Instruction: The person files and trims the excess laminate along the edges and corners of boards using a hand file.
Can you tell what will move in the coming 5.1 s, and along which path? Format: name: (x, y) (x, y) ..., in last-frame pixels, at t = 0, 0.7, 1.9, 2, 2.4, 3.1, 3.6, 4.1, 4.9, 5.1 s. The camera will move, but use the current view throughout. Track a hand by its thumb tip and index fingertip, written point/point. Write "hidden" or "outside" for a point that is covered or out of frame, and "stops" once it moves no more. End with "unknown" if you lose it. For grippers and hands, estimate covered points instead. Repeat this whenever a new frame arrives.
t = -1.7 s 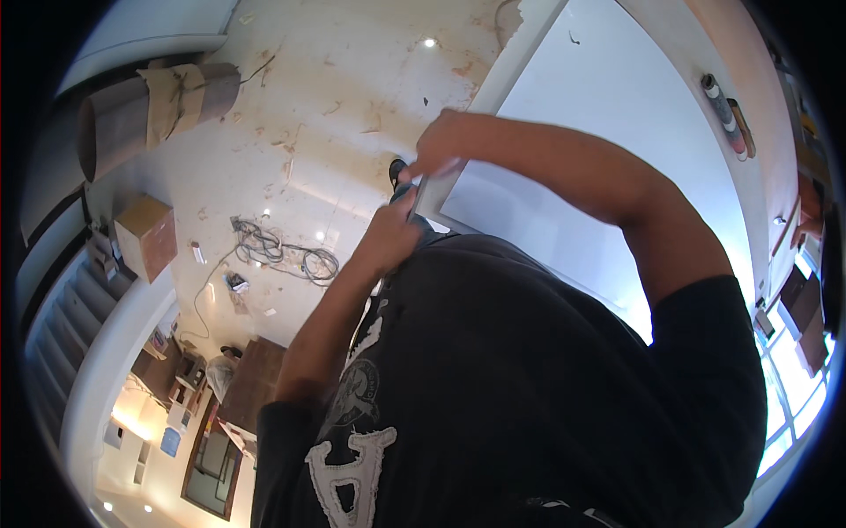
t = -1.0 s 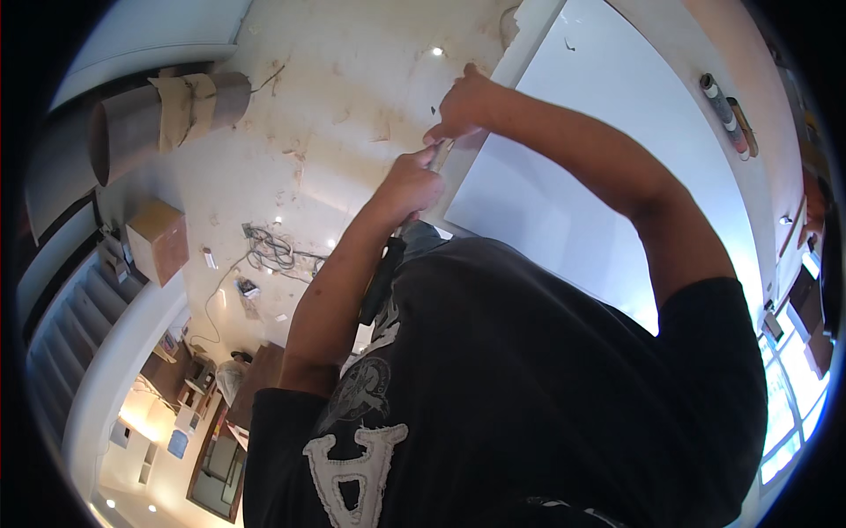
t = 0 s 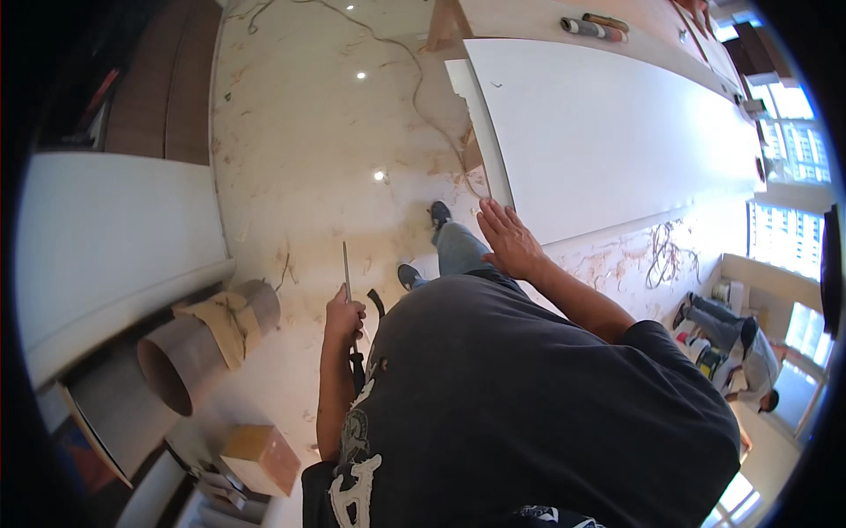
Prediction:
flat metal hand file with black handle: (349, 301) (345, 103) (460, 171) (453, 170) (454, 139) (515, 185) (525, 199) (511, 204) (502, 184) (494, 170)
left hand: (360, 307)/(345, 283) (341, 115)/(343, 120) (452, 135)/(456, 135) (450, 141)/(456, 145) (451, 96)/(456, 108) (545, 151)/(553, 165) (559, 165)/(566, 183) (545, 185)/(550, 201) (524, 159)/(529, 170) (510, 144)/(516, 154)
right hand: (485, 253)/(481, 215) (458, 221)/(464, 204) (471, 223)/(472, 231) (464, 235)/(464, 234) (457, 250)/(458, 246) (485, 233)/(488, 251) (503, 241)/(488, 259) (494, 234)/(484, 253) (490, 223)/(478, 247) (482, 206)/(476, 229)

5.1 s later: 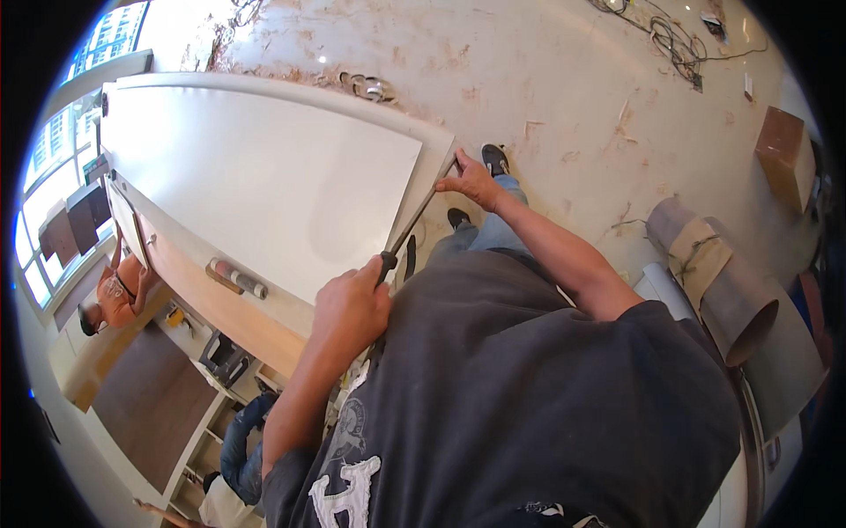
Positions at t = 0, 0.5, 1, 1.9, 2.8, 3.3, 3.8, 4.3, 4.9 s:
flat metal hand file with black handle: (403, 235) (396, 259) (395, 251) (382, 260) (391, 249) (380, 270) (387, 271) (386, 266) (363, 302)
left hand: (379, 294)/(377, 271) (372, 321)/(368, 295) (368, 313)/(363, 285) (359, 324)/(356, 300) (371, 308)/(367, 285) (359, 322)/(357, 299) (367, 318)/(365, 300) (365, 319)/(363, 299) (345, 353)/(340, 332)
right hand: (434, 189)/(453, 148) (431, 206)/(450, 162) (429, 194)/(451, 150) (423, 200)/(455, 151) (422, 200)/(446, 156) (414, 222)/(439, 177) (414, 229)/(429, 189) (415, 218)/(434, 181) (397, 252)/(420, 209)

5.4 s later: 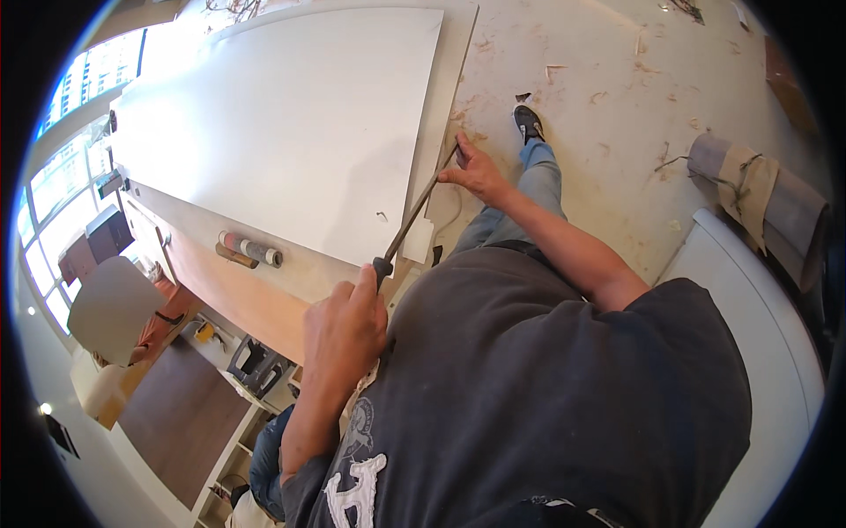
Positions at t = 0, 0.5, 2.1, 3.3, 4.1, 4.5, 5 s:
flat metal hand file with black handle: (402, 234) (393, 203) (365, 204) (357, 211) (357, 201) stops
left hand: (379, 296)/(369, 272) (355, 300)/(343, 274) (394, 264)/(386, 263) (391, 265)/(388, 271) (391, 260)/(386, 260) stops
right hand: (438, 177)/(455, 136) (455, 140)/(469, 115) (440, 148)/(445, 139) (430, 152)/(439, 142) (435, 160)/(448, 136) (438, 152)/(459, 126) (435, 153)/(446, 121)

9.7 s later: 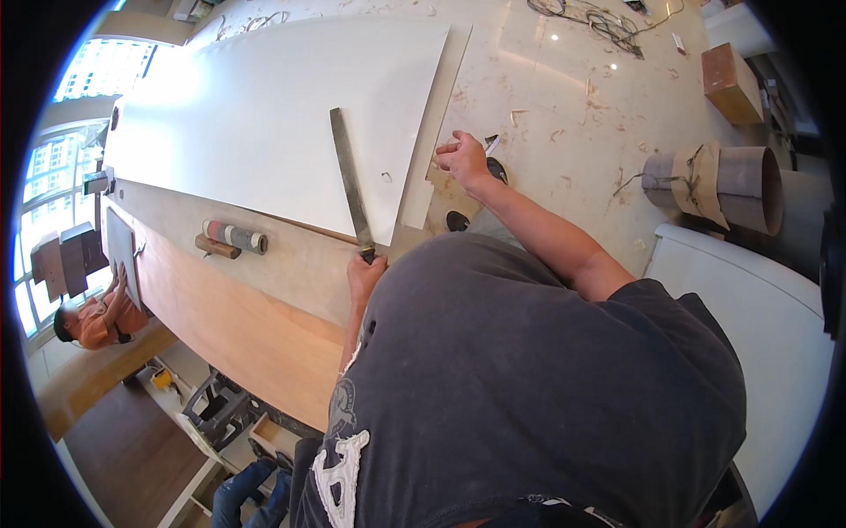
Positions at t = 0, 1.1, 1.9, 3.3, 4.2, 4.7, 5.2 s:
right hand: (439, 157)/(453, 134) (438, 153)/(441, 138) (435, 151)/(435, 139) (433, 166)/(440, 144) (435, 169)/(440, 153) (437, 170)/(441, 160) (443, 174)/(449, 161)

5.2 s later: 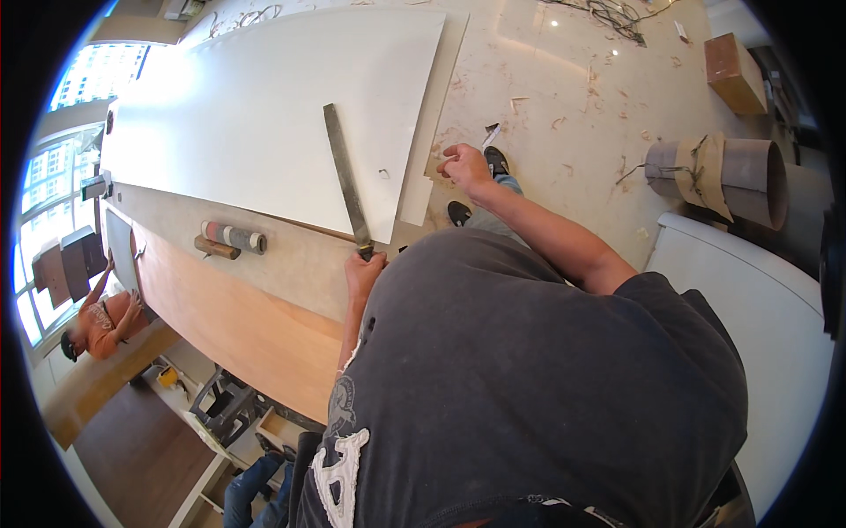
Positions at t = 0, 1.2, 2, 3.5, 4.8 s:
flat metal hand file with black handle: (349, 190) (346, 193) (344, 194) (344, 196) (386, 176)
left hand: (378, 255)/(376, 261) (378, 254)/(378, 261) (377, 255)/(374, 258) (382, 256)/(377, 261) (369, 222)/(351, 198)
right hand: (434, 170)/(440, 155) (444, 160)/(446, 152) (428, 155)/(436, 141) (476, 158)/(476, 159) (422, 128)/(437, 113)

